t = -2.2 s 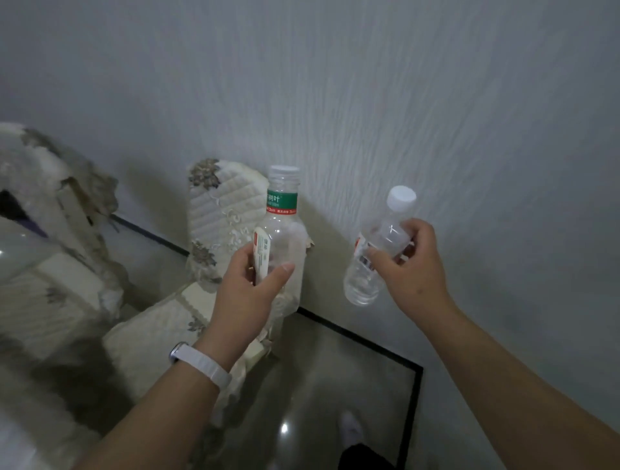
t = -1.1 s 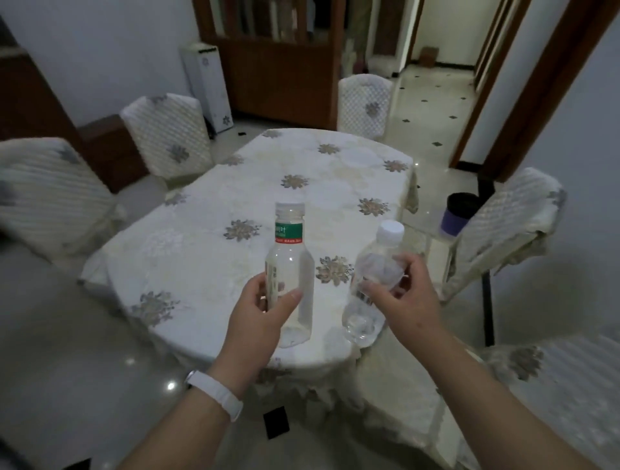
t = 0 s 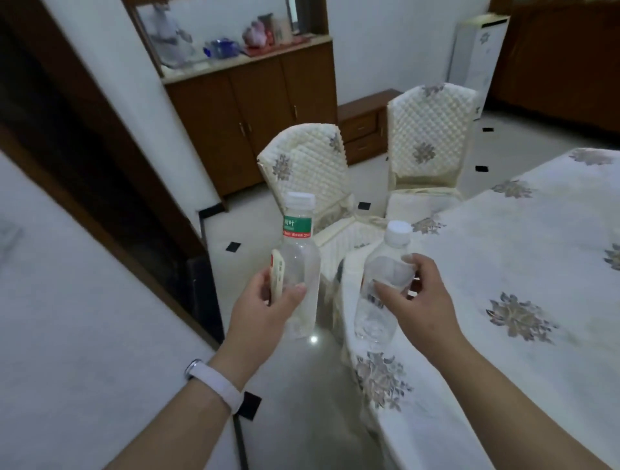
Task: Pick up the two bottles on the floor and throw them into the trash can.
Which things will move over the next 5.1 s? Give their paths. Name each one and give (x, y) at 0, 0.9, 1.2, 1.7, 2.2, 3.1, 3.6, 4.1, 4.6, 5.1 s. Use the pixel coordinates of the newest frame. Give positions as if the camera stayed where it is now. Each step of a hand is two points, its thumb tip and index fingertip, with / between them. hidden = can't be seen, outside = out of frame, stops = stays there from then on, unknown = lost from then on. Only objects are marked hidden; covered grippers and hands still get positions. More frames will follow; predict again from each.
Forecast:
clear bottle with green and red neck label: (296, 266) (202, 173) (200, 146) (175, 119) (163, 105) (192, 83) (244, 56) (289, 50) (323, 36) (368, 33)
clear water bottle with white cap: (385, 285) (252, 177) (238, 154) (213, 112) (192, 92) (209, 77) (256, 49) (296, 47) (326, 35) (370, 36)
left hand: (303, 287)/(294, 276) (206, 180)/(205, 177) (204, 153)/(202, 150) (179, 124)/(176, 121) (167, 106)/(164, 107) (193, 86)/(192, 83) (244, 60)/(245, 55) (288, 54)/(289, 51) (321, 39)/(324, 38) (363, 34)/(369, 36)
right hand: (377, 284)/(400, 257) (243, 176)/(260, 160) (231, 152)/(245, 136) (209, 113)/(214, 100) (188, 95)/(190, 82) (208, 79)/(209, 69) (255, 50)/(258, 41) (295, 48)/(299, 40) (325, 37)/(329, 28) (370, 38)/(374, 30)

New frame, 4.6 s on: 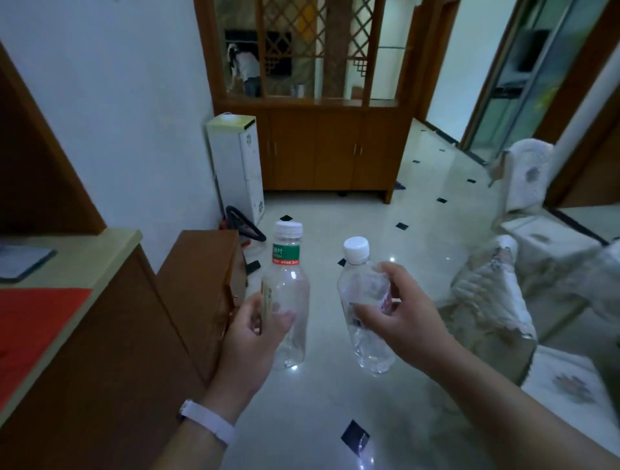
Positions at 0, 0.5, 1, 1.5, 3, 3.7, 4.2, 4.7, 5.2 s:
clear bottle with green and red neck label: (286, 296) (327, 210) (358, 160) (363, 140) (445, 119) (461, 109) (494, 111) (522, 110) (539, 111)
clear water bottle with white cap: (365, 306) (371, 223) (396, 173) (391, 149) (464, 129) (476, 114) (507, 119) (538, 117) (557, 112)
left hand: (294, 315)/(285, 297) (331, 218)/(324, 214) (360, 165)/(355, 163) (363, 145)/(362, 144) (443, 121)/(443, 121) (459, 110)/(459, 112) (492, 113)/(491, 112) (519, 112)/(520, 111) (536, 112)/(537, 112)
right hand: (353, 308)/(366, 277) (365, 226)/(375, 208) (391, 172)/(402, 161) (387, 146)/(399, 140) (462, 128)/(470, 124) (474, 113)/(484, 110) (506, 116)/(516, 116) (537, 114)/(548, 114) (556, 111)/(565, 108)

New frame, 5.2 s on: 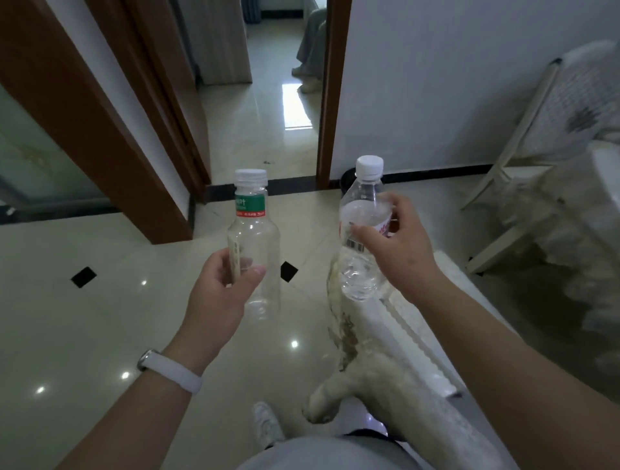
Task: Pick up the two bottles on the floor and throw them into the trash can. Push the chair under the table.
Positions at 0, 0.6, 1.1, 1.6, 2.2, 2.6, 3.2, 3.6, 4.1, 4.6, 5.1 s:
clear bottle with green and red neck label: (254, 246) (281, 142) (325, 84) (345, 64) (373, 67) (391, 77) (365, 147) (364, 175) stops
clear water bottle with white cap: (364, 229) (344, 160) (374, 108) (383, 83) (401, 90) (418, 101) (388, 156) (375, 177) (370, 187) stops
left hand: (262, 263)/(250, 254) (282, 156)/(276, 147) (324, 93)/(321, 90) (341, 70)/(340, 71) (371, 71)/(368, 71) (389, 82)/(386, 80) (366, 150)/(361, 150) (364, 178)/(360, 176) (374, 156)/(376, 153) (409, 91)/(413, 95) (468, 60)/(476, 60)
right hand: (351, 226)/(371, 199) (337, 155)/(356, 142) (367, 104)/(387, 95) (378, 82)/(390, 70) (395, 81)/(412, 83) (413, 91)/(426, 96) (385, 148)/(395, 151) (371, 173)/(379, 171) (386, 163)/(391, 167) (424, 99)/(432, 105) (491, 59)/(502, 70)

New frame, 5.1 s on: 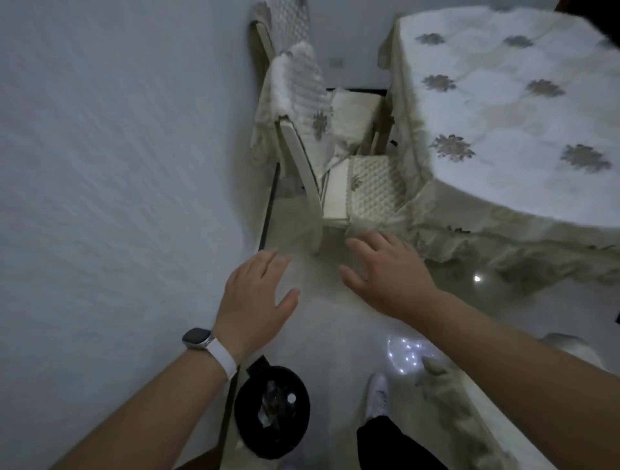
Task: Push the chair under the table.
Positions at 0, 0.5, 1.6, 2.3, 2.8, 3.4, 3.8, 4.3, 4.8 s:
dining chair with cream quilted cover: (315, 145) (315, 145) (315, 145) (310, 147) (308, 146) (335, 149) (365, 158) (360, 161) (359, 164)
left hand: (294, 289)/(283, 261) (384, 171)/(374, 141) (262, 87)/(263, 81) (270, 82)/(277, 72) (278, 86)/(288, 73) (318, 94)/(327, 86) (349, 99)/(357, 93) (349, 86)/(357, 84) (349, 72)/(358, 75)
right hand: (343, 268)/(352, 248) (438, 155)/(434, 132) (292, 81)/(302, 72) (275, 89)/(286, 91) (270, 92)/(286, 86) (314, 106)/(326, 98) (348, 105)/(362, 101) (351, 102)/(366, 104) (348, 90)/(364, 99)

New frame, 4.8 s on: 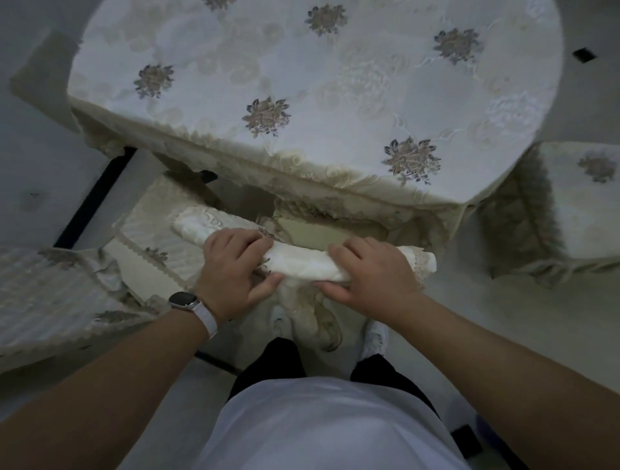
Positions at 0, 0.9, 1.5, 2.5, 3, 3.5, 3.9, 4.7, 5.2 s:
dining chair with cream quilted cover: (302, 260) (314, 213) (321, 200) (294, 202) stops
dining chair with cream quilted cover: (92, 291) (92, 291) (92, 291) (92, 291) (92, 291) (92, 291) (92, 291) outside outside
left hand: (281, 263)/(268, 240) (271, 198)/(268, 182) (284, 174)/(281, 159) (173, 195)/(164, 182) (24, 224)/(16, 213) outside outside outside outside
right hand: (318, 278)/(335, 253) (294, 199)/(319, 193) (307, 177)/(330, 169) (220, 175)/(218, 152) (63, 187)/(71, 166) outside outside outside outside

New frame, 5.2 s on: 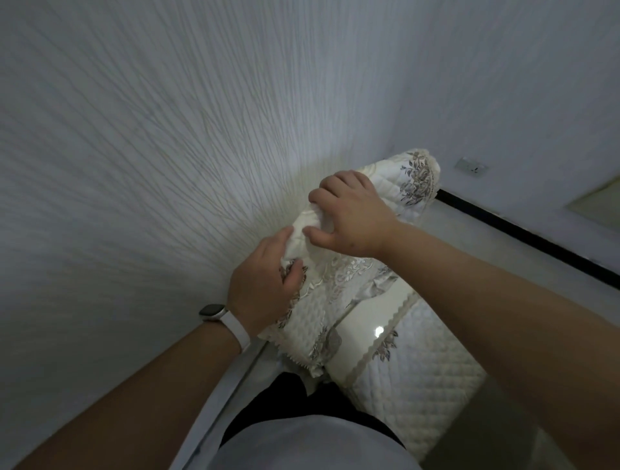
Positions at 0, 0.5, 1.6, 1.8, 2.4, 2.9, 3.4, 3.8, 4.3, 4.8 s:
dining chair with cream quilted cover: (349, 257) (349, 284) (390, 333) (407, 339) (408, 345) (412, 341) (439, 354) (473, 399) (472, 428) (476, 420)
left hand: (300, 259)/(291, 228) (297, 310)/(292, 276) (375, 393)/(367, 353) (412, 414)/(409, 371) (378, 361)/(403, 316) (402, 335)/(435, 318) (461, 385)/(489, 362) (523, 453)/(557, 437) (552, 429)/(579, 430) (580, 418)/(602, 416)
right hand: (307, 228)/(317, 202) (299, 276)/(308, 246) (372, 356)/(377, 320) (400, 367)/(404, 332) (394, 353)/(411, 315) (382, 358)/(423, 342) (447, 409)/(481, 406) outside outside (560, 465)/outside

